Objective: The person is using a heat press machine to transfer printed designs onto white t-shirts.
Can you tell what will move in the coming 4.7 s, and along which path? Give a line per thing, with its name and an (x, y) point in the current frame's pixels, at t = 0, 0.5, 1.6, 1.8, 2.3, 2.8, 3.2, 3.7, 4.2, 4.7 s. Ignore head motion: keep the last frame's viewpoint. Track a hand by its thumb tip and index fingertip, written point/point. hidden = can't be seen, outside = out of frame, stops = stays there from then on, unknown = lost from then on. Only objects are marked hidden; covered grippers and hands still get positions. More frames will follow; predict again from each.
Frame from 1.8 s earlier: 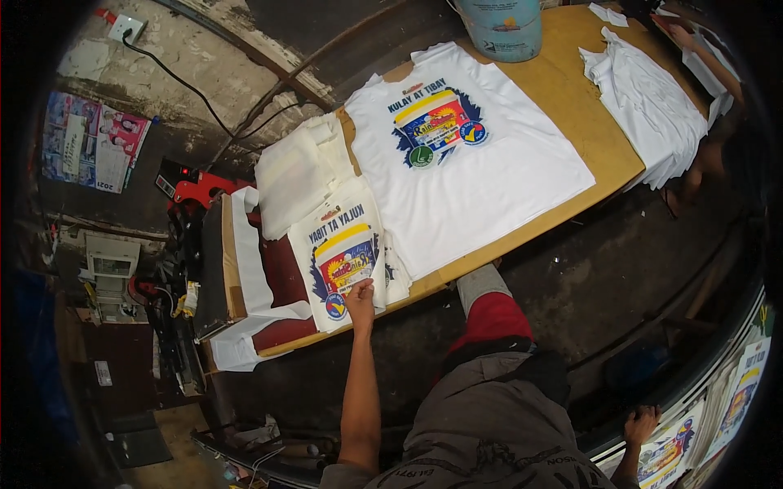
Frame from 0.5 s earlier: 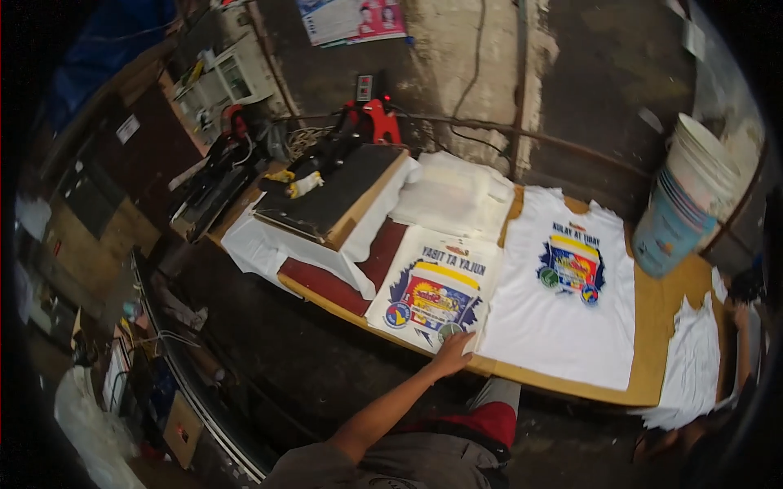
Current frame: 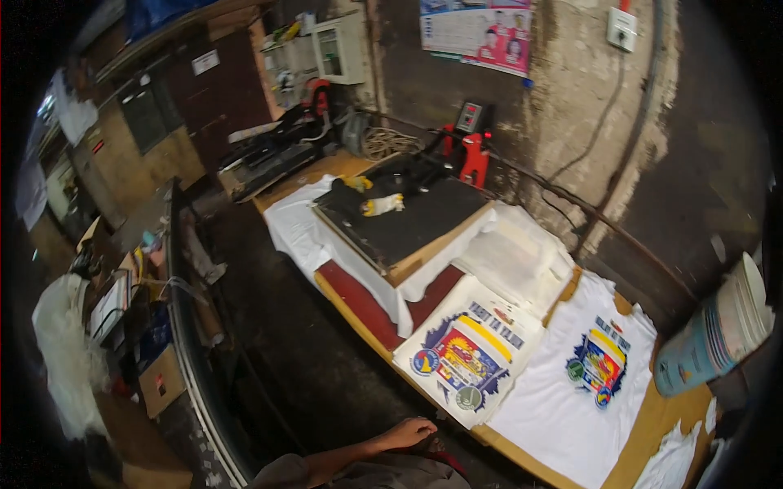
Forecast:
heat press upper plate with lever handle: (401, 210) (401, 210) (402, 217) (407, 214) (378, 191) (430, 203) (402, 181) stops
faded white transfer sheet: hidden hidden hidden hidden hidden (324, 184) (324, 184) (432, 305) (523, 262) (521, 262)
left hand: (430, 431)/(436, 428) (349, 385)/(355, 381) (355, 217)/(377, 199) (356, 220)/(375, 216) (330, 124)/(352, 101) (315, 205)/(320, 197) (326, 236)/(328, 232) (323, 291)/(334, 285) (364, 325)/(370, 321) (348, 329)/(352, 326)
right hand: outside (391, 242)/(391, 228) (355, 225)/(364, 218) (350, 220)/(361, 215) (371, 140)/(381, 134) (433, 30)/(438, 18) (344, 211)/(342, 222) (495, 374)/(492, 375) (564, 250)/(570, 255) (507, 303)/(510, 307)

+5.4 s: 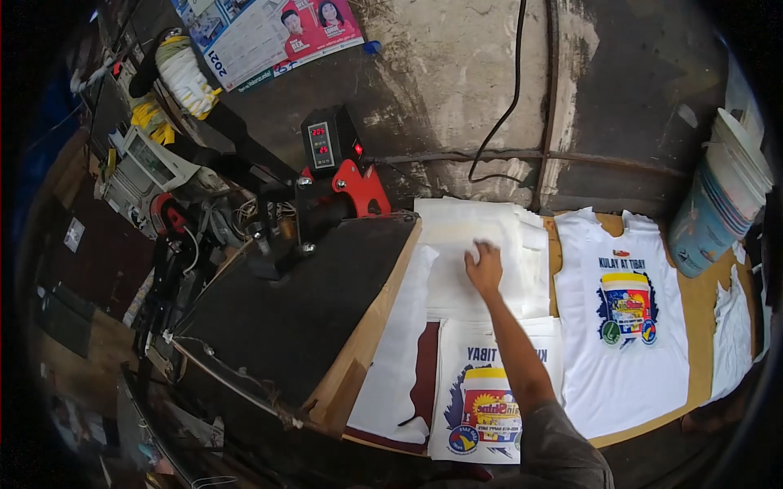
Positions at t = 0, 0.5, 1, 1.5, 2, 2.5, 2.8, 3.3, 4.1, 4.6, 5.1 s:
white t-shirt with colorful print: (394, 361) (394, 361) (394, 361) (408, 301) (391, 350) (362, 327) (436, 399) (599, 449) (661, 344) (629, 334) (638, 346)
left hand: outside outside (327, 455)/(325, 448) (262, 358)/(282, 352) (256, 372)/(262, 364) (198, 342)/(207, 329) (237, 416)/(246, 397) (422, 462)/(390, 406) (604, 392)/(601, 353) (564, 399)/(565, 380) (546, 429)/(547, 408)
right hand: (467, 256)/(475, 245) (448, 256)/(459, 234) (460, 290)/(464, 275) (452, 381)/(444, 380) (454, 431)/(454, 415) (434, 413)/(435, 391) outside unknown

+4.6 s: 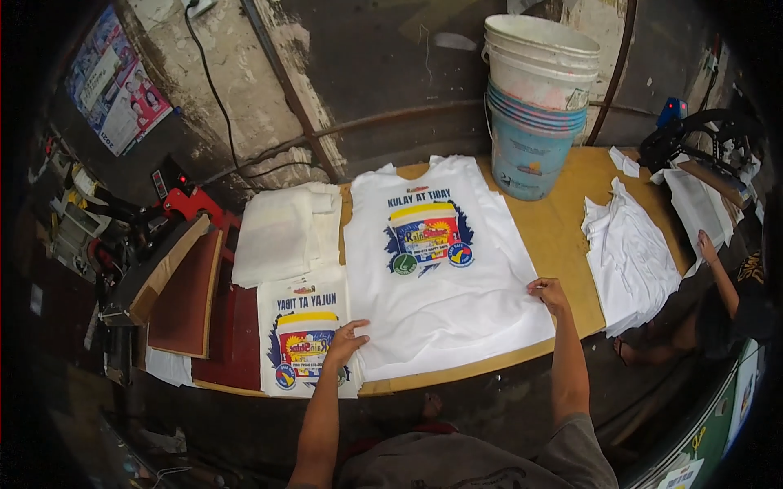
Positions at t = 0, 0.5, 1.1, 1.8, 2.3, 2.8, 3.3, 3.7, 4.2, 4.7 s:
white t-shirt with colorful print: (438, 269) (438, 278) (315, 341) stops
plain white t-shirt: (169, 367) (169, 367) (169, 367) (169, 367) (169, 367) (169, 367) (169, 367) (176, 337) (162, 338) (162, 339)
left hand: (368, 338)/(366, 320) (356, 367)/(353, 346) (383, 466)/(394, 431) outside (215, 474)/(218, 472) (178, 427)/(182, 425) (172, 359)/(173, 356) (186, 299)/(186, 298) (173, 331)/(175, 324) (170, 330)/(173, 332)
right hand: (530, 293)/(529, 283) (548, 317)/(546, 300) (507, 327)/(504, 311) (260, 463)/(256, 459) (220, 452)/(221, 450) (188, 409)/(187, 408) (204, 403)/(201, 399) (178, 392)/(176, 388) (175, 323)/(178, 314) (166, 346)/(167, 340)

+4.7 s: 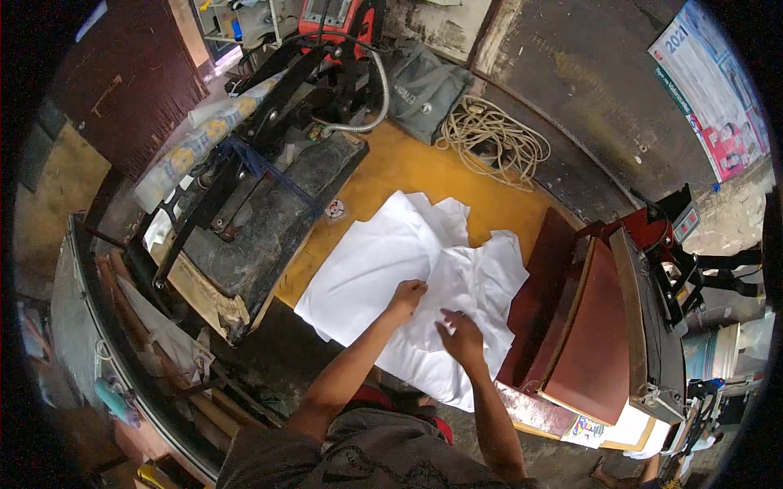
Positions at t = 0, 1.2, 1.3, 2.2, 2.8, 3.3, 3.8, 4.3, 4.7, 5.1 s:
plain white t-shirt: (410, 293) (383, 328) (374, 333) (489, 450) (501, 477) (549, 488) outside outside outside (557, 480)
left hand: (429, 284)/(430, 288) (297, 382)/(299, 383) (275, 409)/(273, 411) outside/(492, 482) (495, 466)/(496, 452) (537, 470)/(532, 466) (555, 475)/(558, 471) outside (511, 465)/(525, 459) (488, 467)/(504, 458)
right hand: (437, 326)/(440, 314) (432, 294)/(434, 290) (438, 301)/(440, 288) (485, 466)/(490, 459) (524, 481)/(526, 474) (582, 483)/(584, 478) (596, 482)/(604, 481) outside/(566, 488) outside (592, 481)/(596, 475)

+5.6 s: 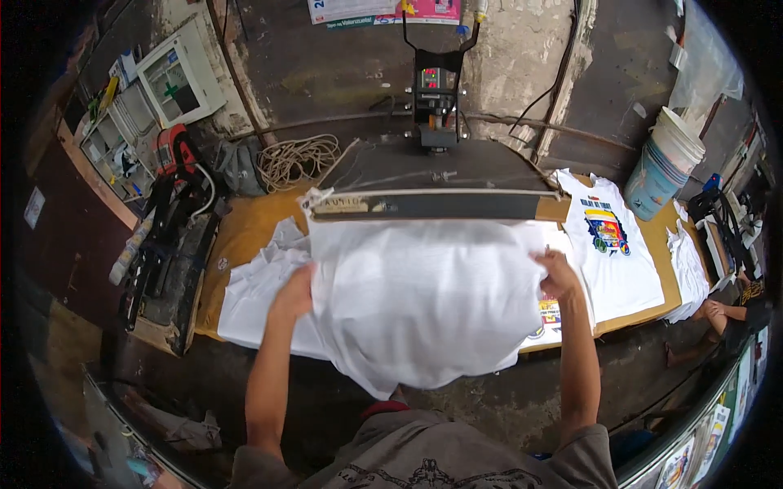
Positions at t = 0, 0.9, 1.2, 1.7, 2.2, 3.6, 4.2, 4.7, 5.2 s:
plain white t-shirt: (426, 300) (429, 317) (421, 307) (424, 358) (429, 364) (424, 276) (424, 269) (426, 264) (427, 279)
left hand: (326, 277)/(332, 269) (283, 249)/(285, 234) (321, 289)/(322, 276) (323, 364)/(326, 349) (302, 347)/(300, 323) (323, 183)/(318, 167) (335, 174)/(324, 161) (325, 283)/(316, 258) (324, 276)/(326, 269)
right hand: (528, 255)/(526, 251) (563, 243)/(560, 229) (529, 288)/(527, 274) (524, 350)/(523, 342) (561, 320)/(558, 305) (533, 181)/(536, 173) (526, 174)/(535, 168) (532, 290)/(544, 265) (533, 282)/(534, 271)

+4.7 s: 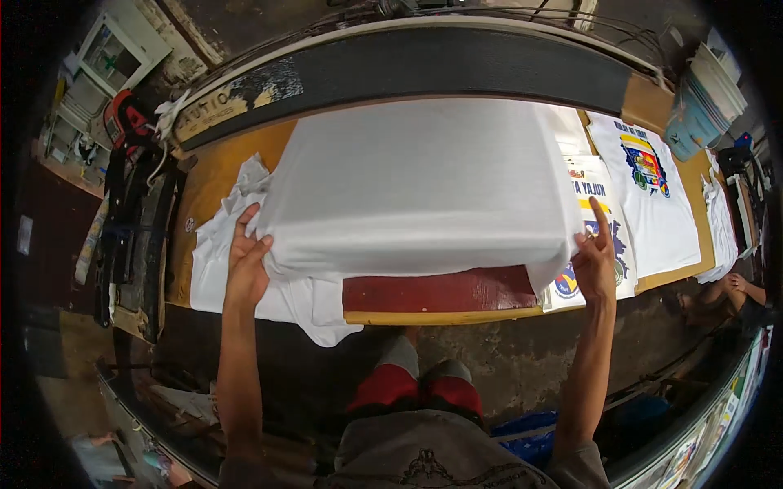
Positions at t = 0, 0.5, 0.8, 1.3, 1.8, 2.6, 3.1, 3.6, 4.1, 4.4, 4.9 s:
plain white t-shirt: (418, 196) (424, 216) (435, 221) (426, 224) (424, 204) (382, 191) (400, 184) (411, 184) (425, 231) stops
colorful mirror-printed transfer sheet: (593, 226) (593, 226) (593, 226) (593, 226) (593, 226) (593, 226) (593, 226) (593, 226) (593, 226) (593, 226) (603, 243)
left hand: (272, 239)/(260, 204) (285, 224)/(289, 214) (306, 187)/(314, 178) (288, 207)/(285, 177) (266, 209)/(268, 159) (300, 161)/(302, 141) (349, 65)/(350, 61) (349, 66)/(350, 56) (337, 83)/(332, 66) (274, 154)/(274, 144) (303, 335)/(286, 315)
right hand: (576, 238)/(589, 200) (573, 223)/(572, 207) (564, 186)/(557, 187) (560, 166)/(543, 161) (579, 200)/(573, 159) (561, 314)/(563, 308) (505, 373)/(510, 362) (491, 384)/(496, 375) (496, 385)/(501, 377) (553, 341)/(567, 320) (574, 311)/(579, 296)

